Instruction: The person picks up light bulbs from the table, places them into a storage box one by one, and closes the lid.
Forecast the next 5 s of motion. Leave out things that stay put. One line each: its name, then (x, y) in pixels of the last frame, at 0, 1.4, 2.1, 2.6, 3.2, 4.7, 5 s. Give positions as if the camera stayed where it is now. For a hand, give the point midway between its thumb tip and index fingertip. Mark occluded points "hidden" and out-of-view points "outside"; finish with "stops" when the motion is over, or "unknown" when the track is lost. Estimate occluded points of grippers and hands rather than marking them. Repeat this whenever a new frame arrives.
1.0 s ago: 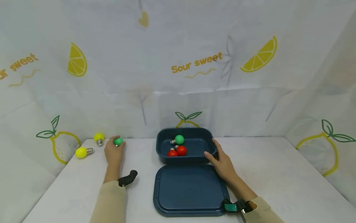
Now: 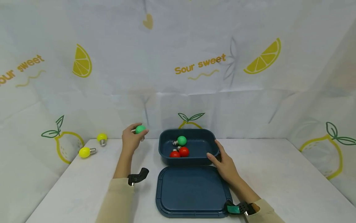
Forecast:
green light bulb: (140, 130) (163, 135) (166, 140) (166, 141) (167, 141) hidden (167, 142)
left hand: (148, 127) (171, 135) (173, 139) stops

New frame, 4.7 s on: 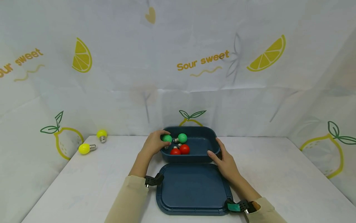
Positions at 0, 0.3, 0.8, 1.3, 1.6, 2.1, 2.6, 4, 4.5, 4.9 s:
yellow light bulb: (86, 149) (86, 149) (86, 149) (86, 149) (86, 149) (86, 149) (86, 149) (86, 149) (86, 149) (95, 148)

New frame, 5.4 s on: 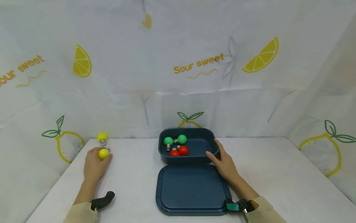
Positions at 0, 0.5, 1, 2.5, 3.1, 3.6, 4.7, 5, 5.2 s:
yellow light bulb: (104, 154) (106, 156) (104, 155) (143, 127) (157, 129) (164, 135) (171, 141) stops
left hand: (109, 153) (114, 156) (113, 153) (151, 121) (162, 122) (168, 130) (175, 137) (175, 139) (176, 140)

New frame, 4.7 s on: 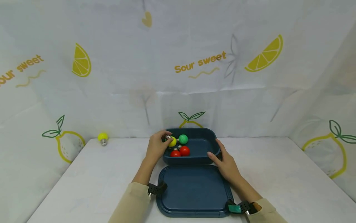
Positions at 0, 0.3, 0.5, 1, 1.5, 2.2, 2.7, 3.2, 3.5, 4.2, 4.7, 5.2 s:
yellow light bulb: (172, 141) (173, 143) (173, 143) (172, 147) (172, 147) (172, 147) (169, 150) stops
left hand: (176, 137) (176, 139) (177, 140) (177, 144) (177, 144) (178, 145) (178, 142) (161, 134) (144, 131) (103, 143) (106, 142) (103, 139)

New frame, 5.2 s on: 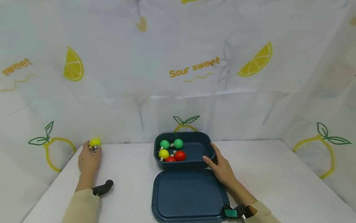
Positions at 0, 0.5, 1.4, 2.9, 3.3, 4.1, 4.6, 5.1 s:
yellow light bulb: (95, 144) (95, 143) (121, 146) (140, 151) (139, 149) (158, 132) (177, 134) (181, 139)
left hand: (95, 145) (94, 146) (120, 149) (147, 151) (146, 148) (165, 130) (184, 132) (188, 139)

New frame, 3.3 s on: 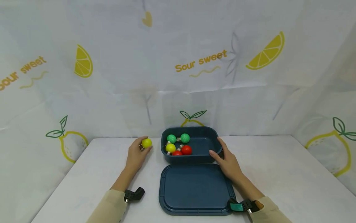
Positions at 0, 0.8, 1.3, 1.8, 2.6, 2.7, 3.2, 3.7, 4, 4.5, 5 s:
yellow light bulb: (146, 143) (163, 127) (182, 129) (186, 134) (187, 138) (187, 138) (186, 139) (186, 141) (186, 141) (187, 143) (188, 144)
left hand: (153, 142) (171, 125) (190, 127) (194, 134) (194, 138) (194, 138) (193, 139) (193, 140) stops

